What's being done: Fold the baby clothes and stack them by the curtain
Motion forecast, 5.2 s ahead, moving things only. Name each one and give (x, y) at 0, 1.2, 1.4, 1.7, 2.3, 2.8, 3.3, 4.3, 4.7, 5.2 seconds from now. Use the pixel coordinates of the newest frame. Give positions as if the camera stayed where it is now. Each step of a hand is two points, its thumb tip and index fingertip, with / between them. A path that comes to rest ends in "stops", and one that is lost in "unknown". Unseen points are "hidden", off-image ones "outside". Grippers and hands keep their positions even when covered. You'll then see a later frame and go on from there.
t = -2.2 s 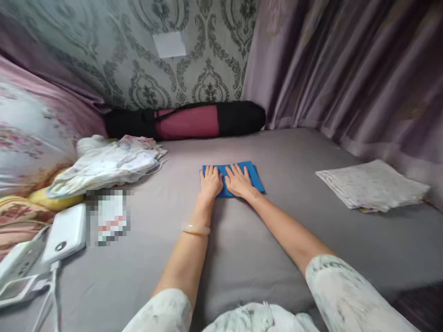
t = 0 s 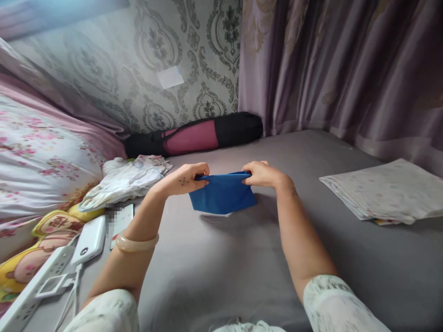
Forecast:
folded blue cloth: (222, 193) (226, 184) stops
left hand: (208, 182)/(206, 180) (200, 202)/(213, 197) (205, 194)/(211, 192) (223, 183)/(219, 175) (225, 185)/(220, 178) (228, 181)/(226, 174) (229, 179)/(227, 172) (213, 178)/(207, 173) (199, 170)/(204, 170) (183, 169)/(194, 168)
right hand: (247, 181)/(244, 182) (257, 190)/(242, 189) (250, 185)/(241, 188) (227, 180)/(226, 170) (228, 185)/(227, 176) (231, 181)/(228, 173) (233, 177)/(233, 169) (232, 176)/(237, 167) (226, 176)/(230, 168) (215, 181)/(220, 172)

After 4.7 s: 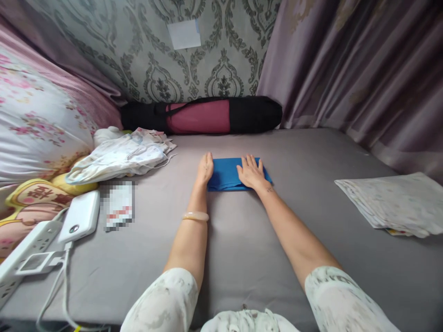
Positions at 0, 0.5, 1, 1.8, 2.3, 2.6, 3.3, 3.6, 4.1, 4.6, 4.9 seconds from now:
folded blue cloth: (238, 174) (238, 174) (238, 174) (235, 175) (235, 175) (232, 175) (288, 175) (348, 179) (406, 189) (401, 195) (401, 197)
left hand: (210, 154)/(213, 155) (191, 151)/(202, 152) (200, 154)/(205, 155) (215, 171)/(209, 175) (217, 169)/(210, 171) unknown
right hand: (238, 166)/(242, 157) (226, 169)/(230, 160) (208, 174)/(211, 165) (259, 169)/(264, 169) (260, 174)/(262, 168) (258, 171)/(258, 169) (322, 174)/(327, 174) (395, 176)/(399, 177) outside unknown

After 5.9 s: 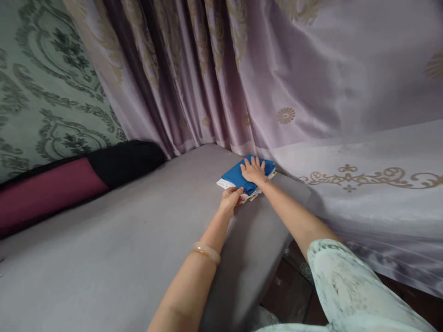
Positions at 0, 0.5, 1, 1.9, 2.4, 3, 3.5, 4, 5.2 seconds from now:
folded blue cloth: (248, 174) (218, 187) stops
white baby shirt with blue trim and ties: outside outside outside outside outside outside outside hidden (64, 238)
left hand: (244, 188)/(242, 189) (192, 202)/(193, 201) (130, 229)/(132, 227) (131, 233)/(137, 228) (129, 233)/(136, 226) outside unknown
right hand: (242, 165)/(246, 160) (233, 173)/(236, 167) (224, 184)/(222, 178) (229, 165)/(233, 160) (150, 217)/(153, 221) (147, 223)/(151, 224) (146, 224)/(152, 224) (146, 224)/(152, 225) (115, 223)/(122, 217)

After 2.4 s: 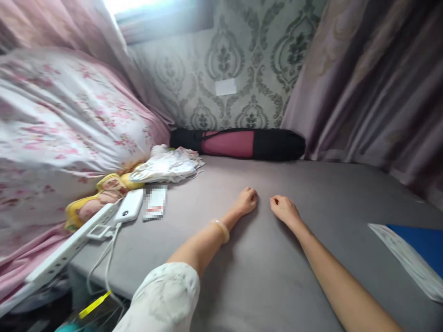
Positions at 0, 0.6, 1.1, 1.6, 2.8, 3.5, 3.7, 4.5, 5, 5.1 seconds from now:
white baby shirt with blue trim and ties: (166, 167) (166, 167) (166, 167) hidden (238, 176) (259, 192) (264, 196) (260, 209) (264, 206) (265, 204)
left hand: (254, 198)/(259, 197) (199, 176)/(203, 173) (138, 174)/(133, 173) unknown
right hand: (273, 200)/(271, 203) (268, 202)/(268, 204) (267, 202)/(269, 205) (267, 202)/(269, 206) (266, 188)/(265, 186) (287, 180)/(284, 183) (297, 185)/(294, 187) (270, 193)/(270, 189) (284, 185)/(283, 188) (286, 185)/(284, 188)

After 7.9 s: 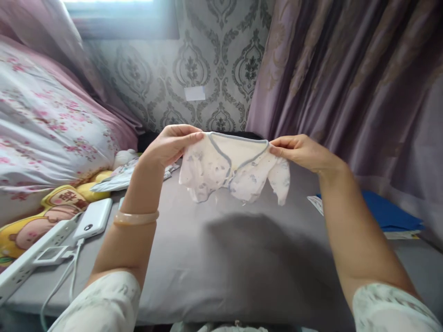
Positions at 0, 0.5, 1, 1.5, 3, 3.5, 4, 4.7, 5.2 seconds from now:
white baby shirt with blue trim and ties: (233, 171) (232, 166) (235, 177) (235, 176) (241, 169) (240, 196) (232, 225) (232, 209) (231, 198)
left hand: (206, 139)/(205, 141) (209, 145)/(205, 148) (215, 147)/(213, 149) (220, 153)/(218, 155) (218, 144)/(217, 145) (204, 147)/(203, 149) (215, 189)/(212, 194) (215, 179)/(212, 182) (216, 172)/(213, 175)
right hand: (266, 149)/(267, 151) (264, 154)/(264, 158) (262, 152)/(258, 158) (259, 155)/(258, 160) (265, 144)/(263, 148) (273, 155)/(267, 155) (247, 190)/(248, 194) (245, 182)/(247, 184) (244, 175)/(246, 177)

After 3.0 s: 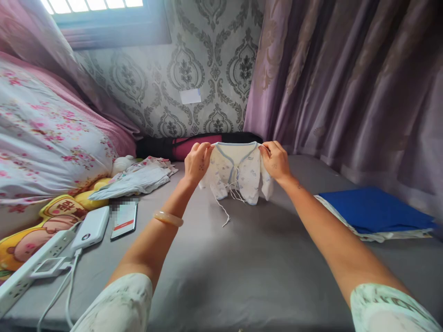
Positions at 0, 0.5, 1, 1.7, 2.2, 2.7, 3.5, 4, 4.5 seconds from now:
white baby shirt with blue trim and ties: (235, 172) (231, 203) (232, 230) (231, 213) (230, 201) (231, 202) (231, 199) stops
left hand: (212, 148)/(212, 148) (194, 153)/(194, 154) (213, 193)/(211, 198) (214, 182)/(211, 186) (215, 175)/(212, 178) (218, 176)/(215, 178) (227, 177)/(226, 173) (244, 192)/(244, 189) (240, 197)/(245, 189)
right hand: (261, 145)/(259, 149) (266, 157)/(262, 157) (247, 193)/(248, 196) (244, 184)/(247, 186) (243, 177)/(245, 179) (240, 175)/(241, 177) (265, 170)/(266, 174) unknown

